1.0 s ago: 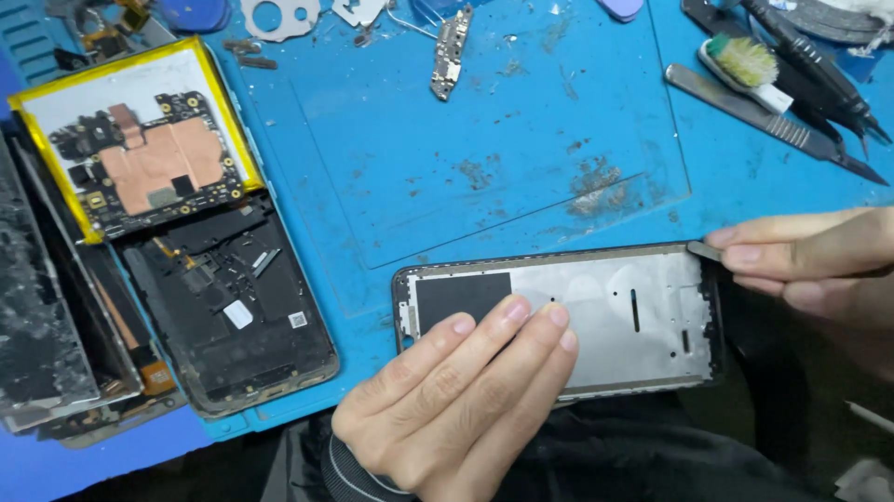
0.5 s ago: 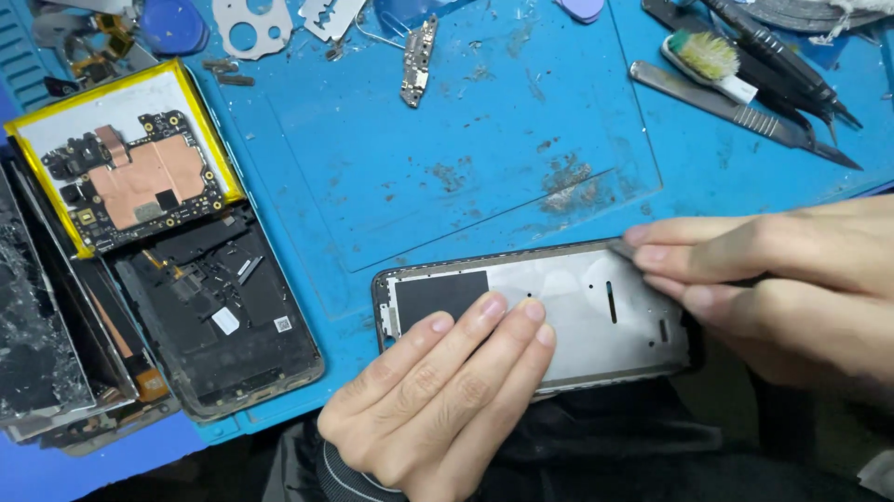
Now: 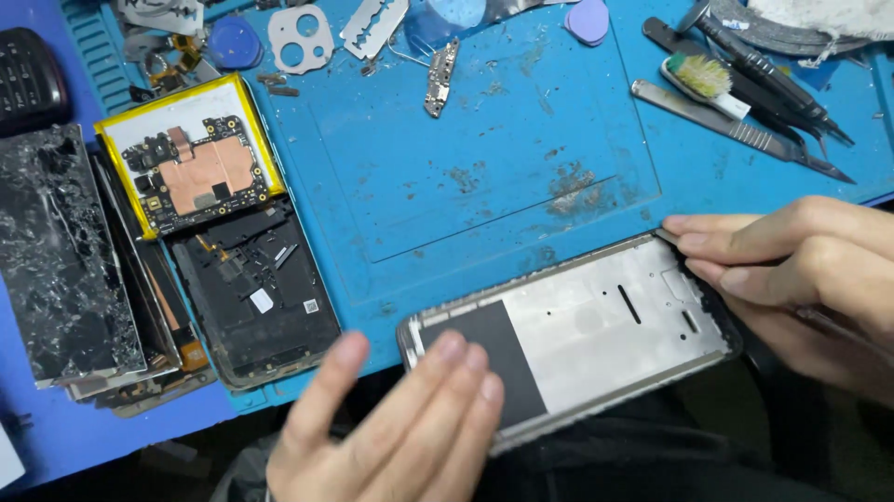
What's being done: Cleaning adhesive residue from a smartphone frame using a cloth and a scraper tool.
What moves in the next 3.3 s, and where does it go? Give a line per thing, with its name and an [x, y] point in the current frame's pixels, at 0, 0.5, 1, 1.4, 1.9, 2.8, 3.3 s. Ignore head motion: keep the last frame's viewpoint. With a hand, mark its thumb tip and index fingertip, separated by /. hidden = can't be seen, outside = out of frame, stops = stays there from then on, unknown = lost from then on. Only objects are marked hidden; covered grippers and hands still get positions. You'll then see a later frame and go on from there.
smartphone frame with silver plate: [570, 339] [682, 370] [636, 382] [635, 383] [630, 377] stops
metal scraper tool: [673, 238] [633, 238] [575, 261] [576, 260] [575, 265] [588, 270] [734, 239]
left hand: [498, 403]/[508, 385] [719, 479]/[750, 471] [672, 469]/[701, 460] [679, 453]/[687, 443] [654, 452]/[684, 442] [649, 441]/[681, 439] [658, 461]/[681, 445]
right hand: [704, 290]/[738, 303] [725, 306]/[703, 306] [659, 317]/[624, 304] [622, 311]/[638, 321] [633, 285]/[664, 306] [649, 283]/[629, 270] [676, 242]/[662, 232]

